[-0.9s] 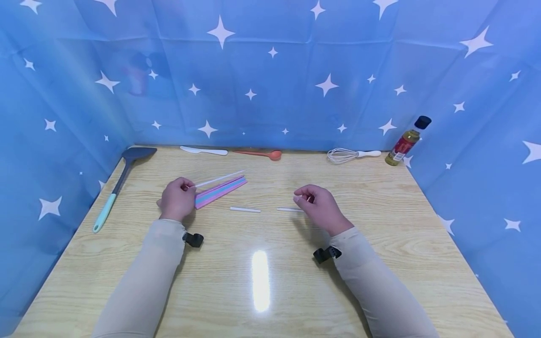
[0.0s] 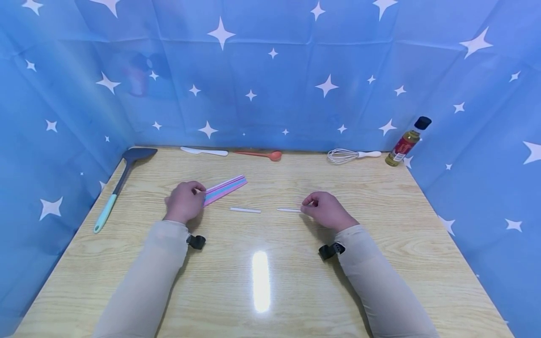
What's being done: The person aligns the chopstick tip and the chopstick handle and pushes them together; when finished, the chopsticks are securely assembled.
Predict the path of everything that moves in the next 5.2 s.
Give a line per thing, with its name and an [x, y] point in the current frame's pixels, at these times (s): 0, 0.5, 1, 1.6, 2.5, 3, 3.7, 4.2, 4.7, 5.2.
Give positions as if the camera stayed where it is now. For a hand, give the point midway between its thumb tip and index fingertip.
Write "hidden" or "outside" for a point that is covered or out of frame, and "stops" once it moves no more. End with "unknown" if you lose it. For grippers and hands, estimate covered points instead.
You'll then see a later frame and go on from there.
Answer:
white chopstick handle: [245, 209] [246, 210] [244, 208] [245, 213] [252, 208] [253, 209] [253, 204] [253, 197] stops
white tapered chopstick tip: [291, 210] [291, 210] [290, 215] [286, 217] [283, 211] [283, 212] [283, 204] [284, 199] stops
left hand: [211, 192] [243, 209] [242, 214] [239, 214] [245, 210] [244, 210] [247, 204] stops
right hand: [309, 208] [307, 213] [307, 222] [305, 221] [303, 216] [303, 217] [301, 208] [303, 202] stops

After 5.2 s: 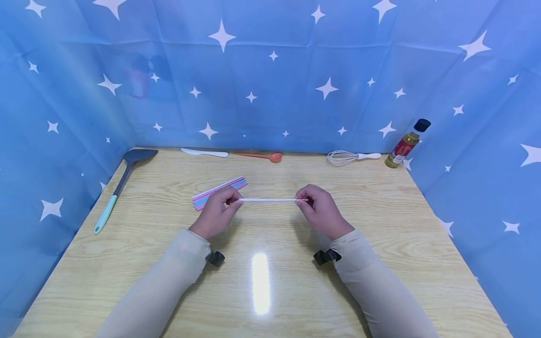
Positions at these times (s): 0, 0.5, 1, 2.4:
white chopstick handle: [254, 200] [254, 199] [250, 197] [206, 190]
white tapered chopstick tip: [284, 200] [283, 200] [280, 199] [230, 181]
left hand: [248, 202] [247, 202] [243, 197] [199, 193]

